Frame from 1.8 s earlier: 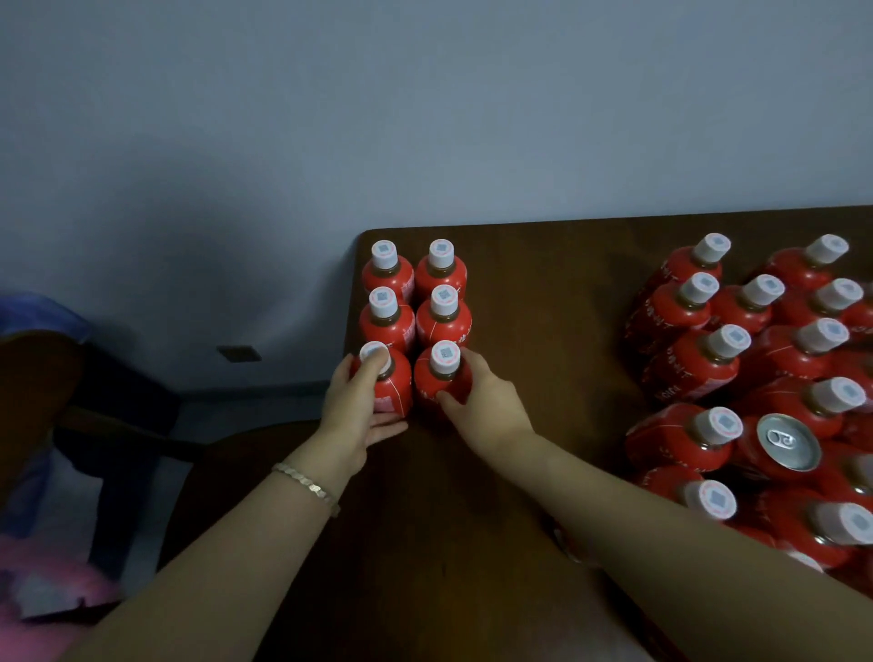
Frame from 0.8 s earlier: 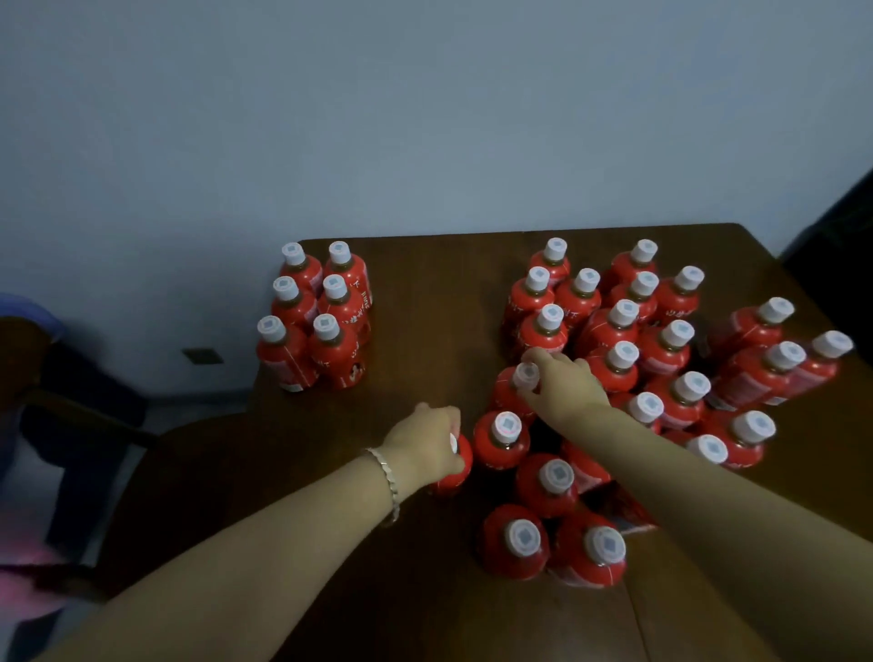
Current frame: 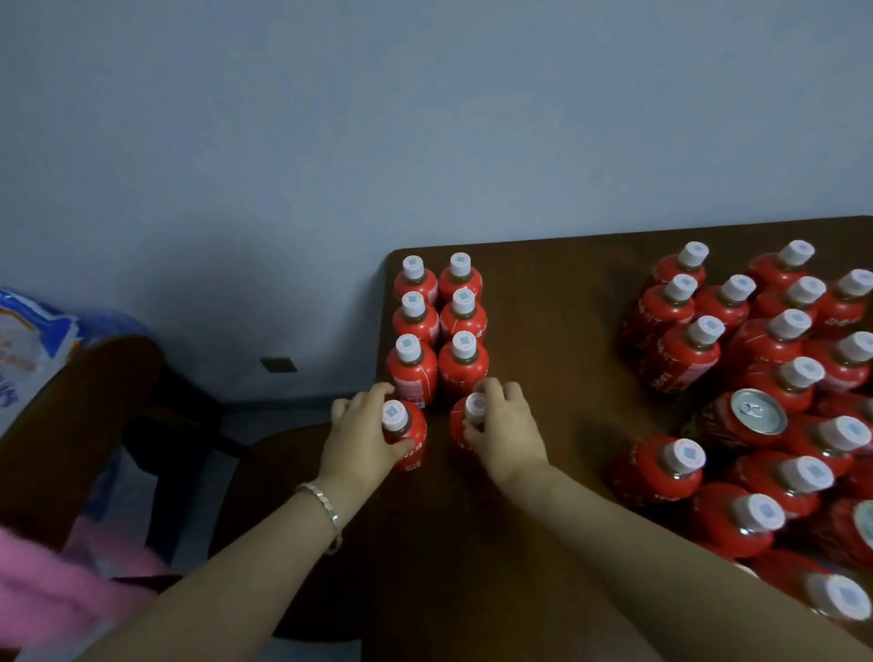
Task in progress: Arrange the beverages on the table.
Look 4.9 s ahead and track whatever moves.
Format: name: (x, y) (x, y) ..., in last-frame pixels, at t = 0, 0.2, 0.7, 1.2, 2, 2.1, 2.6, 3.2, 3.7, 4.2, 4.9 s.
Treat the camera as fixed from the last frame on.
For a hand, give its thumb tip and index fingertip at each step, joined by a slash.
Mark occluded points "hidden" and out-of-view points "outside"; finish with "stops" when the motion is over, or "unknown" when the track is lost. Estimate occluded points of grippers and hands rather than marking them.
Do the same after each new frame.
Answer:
red bottle with white cap: (402, 433) (405, 429) (411, 414) stops
red bottle with white cap: (469, 423) (470, 422) (457, 408) (469, 410) stops
red bottle with white cap: (657, 470) (657, 470) (657, 470) (657, 470) (549, 352) (529, 321) (508, 284) (515, 283) (508, 273) stops
red soda can: (739, 422) (739, 422) (739, 422) (758, 412) (626, 361) (594, 334) (541, 275) (548, 272) (556, 270) stops
red bottle with white cap: (660, 311) (660, 311) (660, 311) (660, 311) (660, 311) (660, 311) (660, 311) (660, 311) (667, 311) (530, 333) (511, 320)
red bottle with white cap: (681, 355) (681, 355) (681, 355) (681, 355) (681, 355) (681, 355) (681, 355) (681, 355) (671, 359) (599, 347) (548, 316)
left hand: (413, 443)/(394, 392) (423, 448)/(401, 399) (435, 430)/(397, 360) (639, 464)/(645, 413) (557, 339)/(555, 329) (535, 308)/(532, 298) (516, 295)/(508, 254) (517, 291)/(517, 223) (670, 297)/(676, 280) (536, 326)/(538, 309) (506, 331)/(519, 290)
right hand: (463, 422)/(474, 383) (449, 445)/(485, 392) (440, 436)/(479, 369) (704, 428)/(685, 397) (622, 375)/(630, 308) (589, 344)/(599, 282) (529, 279)/(547, 241) (545, 305)/(561, 244) (685, 332)/(698, 328) (603, 329)/(610, 315) (550, 324)/(561, 292)

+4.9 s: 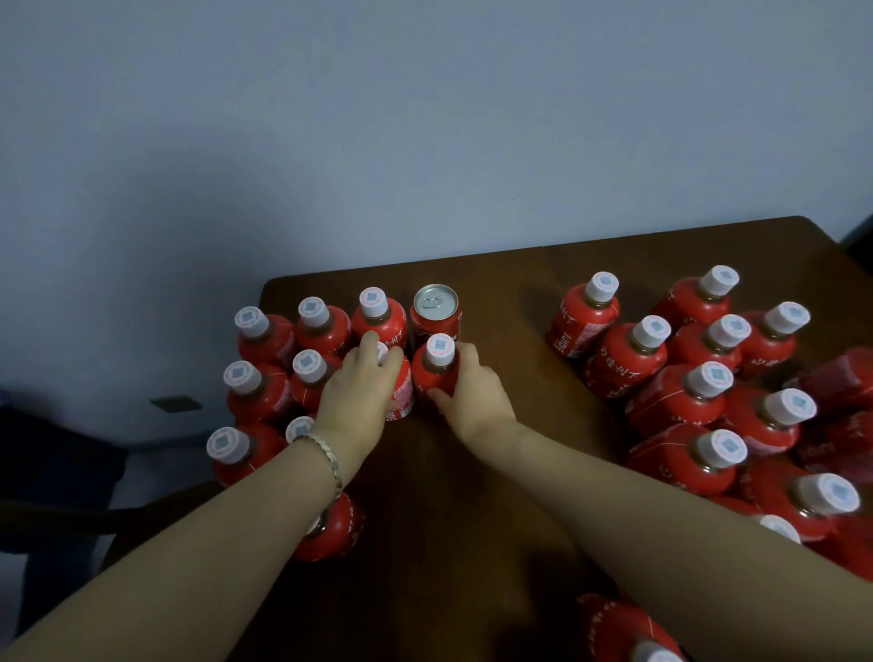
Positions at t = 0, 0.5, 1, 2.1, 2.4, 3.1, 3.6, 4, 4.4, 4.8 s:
red bottle with white cap: (643, 613) (643, 613) (606, 622) (392, 431) (393, 432) (381, 429) stops
red bottle with white cap: (706, 466) (706, 466) (693, 478) (444, 425) (451, 419) stops
red bottle with white cap: outside outside outside outside outside outside (419, 544) (398, 502) (396, 501) (386, 507)
red bottle with white cap: (715, 577) (715, 577) (715, 577) hidden hidden (667, 596) (499, 542) (454, 489) stops
left hand: (384, 395)/(398, 342) (508, 432)/(513, 410) outside/(663, 645) (387, 462)/(389, 399) (381, 445)/(386, 394) outside (426, 556)/(401, 531) (394, 529)/(400, 458) (379, 516)/(400, 459) (492, 481)/(499, 413)
right hand: (433, 387)/(452, 341) (577, 437)/(555, 429) (707, 472)/(671, 441) (438, 448)/(460, 383) (481, 476)/(477, 417) (711, 628)/(690, 557) (505, 555)/(507, 508) (443, 523)/(469, 444) (447, 527)/(471, 442) (578, 504)/(566, 477)

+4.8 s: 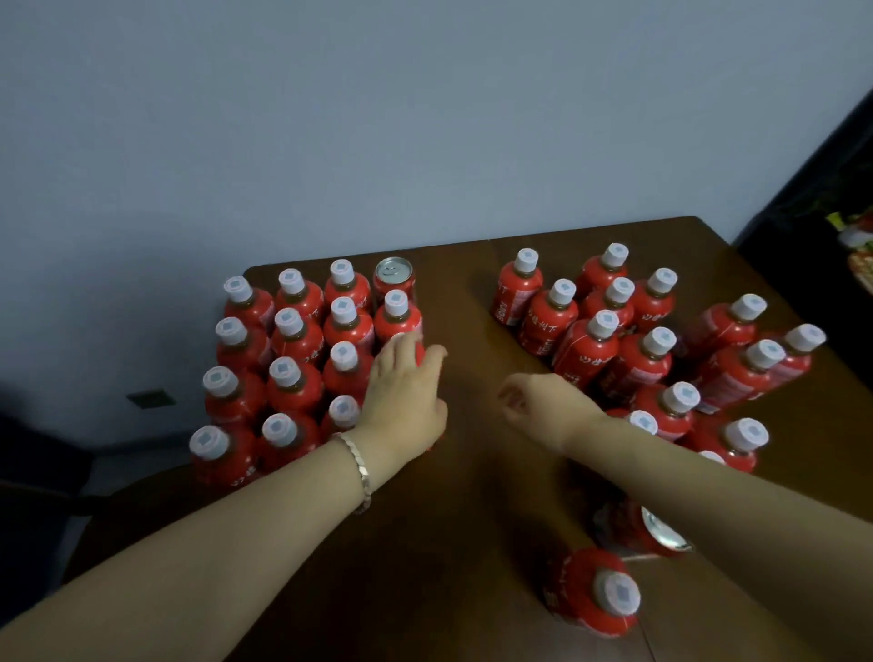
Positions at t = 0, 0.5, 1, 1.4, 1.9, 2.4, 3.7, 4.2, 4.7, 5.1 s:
red bottle with white cap: (517, 287) (528, 277) (487, 301) (450, 293) (444, 289) (442, 278) stops
red bottle with white cap: (587, 348) (585, 345) (560, 345) (496, 287) (478, 274) (485, 267) stops
red bottle with white cap: (548, 318) (548, 318) (548, 318) (548, 318) (548, 318) (556, 317) (523, 281) stops
red bottle with white cap: (607, 304) (607, 304) (607, 304) (607, 304) (607, 304) (599, 309) (561, 271) stops
red bottle with white cap: (638, 362) (638, 362) (638, 362) (638, 362) (638, 362) (638, 362) (638, 362) (638, 362) (638, 362) (604, 358)
red bottle with white cap: (649, 300) (649, 300) (649, 300) (649, 300) (649, 300) (649, 300) (649, 300) (649, 300) (654, 307) (653, 340)
left hand: (435, 388)/(441, 340) (534, 278)/(546, 239) (492, 283)/(491, 270) (455, 274)/(452, 254) (448, 298)/(438, 247) (574, 298)/(568, 267) (530, 286)/(535, 246) (530, 286)/(533, 246) (657, 317)/(644, 290) (622, 343)/(612, 328)
right hand: (501, 406)/(496, 393) (582, 329)/(592, 315) (544, 317)/(548, 305) (485, 270)/(494, 262) (470, 283)/(482, 249) (608, 294)/(604, 277) (594, 283)/(603, 242) (595, 274)/(611, 226) (646, 296)/(658, 278) (644, 330)/(652, 315)

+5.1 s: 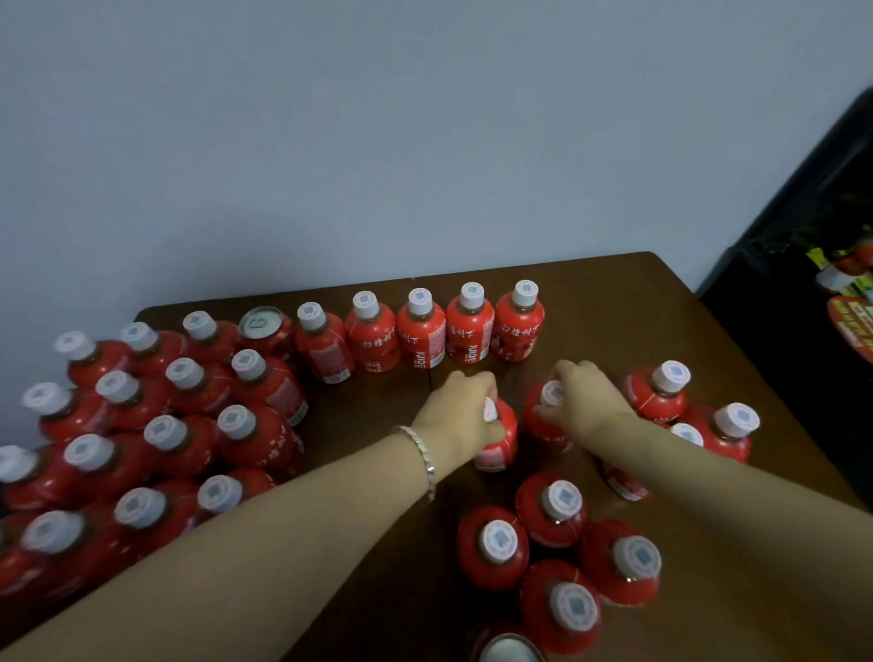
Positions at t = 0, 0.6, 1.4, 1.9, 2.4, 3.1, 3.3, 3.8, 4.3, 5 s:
red bottle with white cap: (494, 434) (326, 397) (315, 376) stops
red bottle with white cap: (547, 416) (374, 389) (374, 365) (374, 365) (374, 365) (374, 365) (374, 365) (370, 365) stops
red bottle with white cap: (492, 547) (492, 547) (492, 547) (500, 547) (353, 496) (329, 438) (327, 435) (327, 439) (322, 433) (309, 427)
red bottle with white cap: (551, 508) (551, 508) (551, 508) (548, 509) (430, 489) (371, 436) (369, 428) (373, 435) stops
red soda can: (507, 647) (507, 647) (507, 647) (507, 647) (507, 647) (507, 647) (507, 647) (507, 647) (507, 647) outside
left hand: (499, 424)/(493, 403) (327, 397)/(323, 349) (373, 439)/(379, 415) (497, 565)/(514, 523) (337, 497)/(348, 466) (307, 448)/(318, 394) (312, 450)/(322, 391) (317, 455)/(324, 394) (309, 452)/(322, 380) outside
right hand: (534, 406)/(551, 384) (375, 385)/(395, 352) (466, 452)/(455, 438) (554, 508)/(530, 488) (425, 492)/(423, 449) (350, 455)/(379, 396) (347, 443)/(382, 384) (328, 400)/(357, 324) (366, 381)/(402, 337) outside/(461, 609)

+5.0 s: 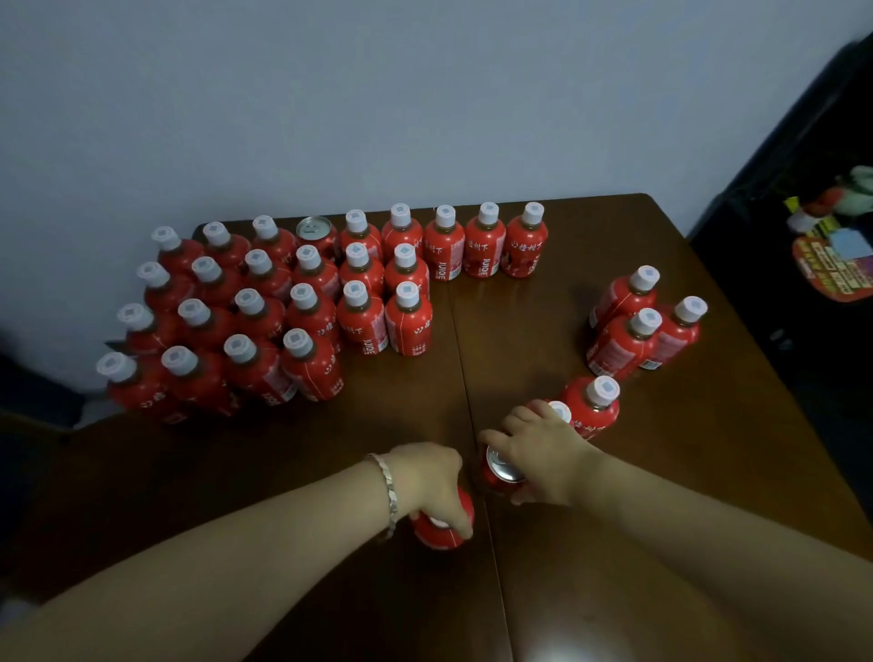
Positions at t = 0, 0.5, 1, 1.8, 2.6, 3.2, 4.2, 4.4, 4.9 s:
red bottle with white cap: (443, 519) (386, 386) (370, 366) (347, 361) stops
red soda can: (502, 467) (427, 381) (403, 348) (422, 345) stops
red bottle with white cap: (552, 416) (552, 416) (552, 416) (544, 427) (466, 272) (454, 270) (450, 264) stops
red bottle with white cap: (591, 405) (591, 405) (591, 405) (585, 404) (499, 281) (490, 267) (494, 260) stops
red bottle with white cap: (623, 344) (623, 344) (623, 344) (623, 344) (623, 344) (623, 344) (635, 345) (614, 346) (462, 309)
red bottle with white cap: (623, 298) (623, 298) (623, 298) (623, 298) (623, 298) (623, 298) (628, 295) (626, 303) (501, 314)
left hand: (472, 525)/(450, 493) (386, 388)/(379, 363) (363, 365)/(363, 314) (568, 423)/(541, 398) (471, 260)/(461, 247) (460, 273)/(452, 225) (646, 334)/(663, 308) (614, 341)/(618, 317) (468, 297)/(465, 285)
right hand: (514, 495)/(477, 424) (419, 405)/(427, 349) (388, 369)/(413, 324) (582, 400)/(581, 363) (499, 272)/(504, 259) (479, 280)/(509, 251) (649, 295)/(617, 269) (639, 290)/(620, 283) (508, 296)/(496, 279)

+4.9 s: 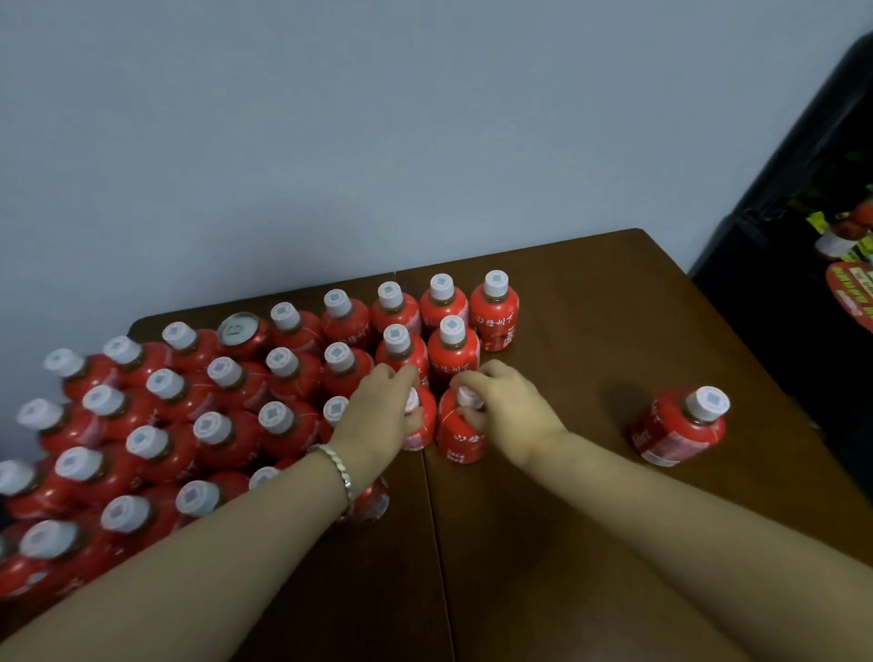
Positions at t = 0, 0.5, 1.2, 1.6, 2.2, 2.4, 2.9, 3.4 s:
red bottle with white cap: (494, 311) (494, 311) (491, 315) (540, 455) (432, 494) (441, 494) (431, 487) (406, 477)
red bottle with white cap: (461, 424) (462, 413) (463, 403) stops
red bottle with white cap: (679, 426) (679, 426) (679, 426) (679, 426) (679, 426) (662, 443) (561, 504) (469, 472)
left hand: (417, 408)/(413, 390) (423, 417)/(416, 359) (421, 416)/(418, 359) (408, 420)/(406, 355) (428, 481)/(443, 422) (439, 478)/(451, 434) (410, 465)/(424, 440) (399, 506)/(364, 417)
right hand: (465, 406)/(451, 380) (458, 441)/(470, 369) (497, 308)/(483, 291) (521, 434)/(529, 411) (538, 419)/(516, 392) (671, 433)/(661, 365) (561, 494)/(561, 466) (440, 519)/(488, 420)

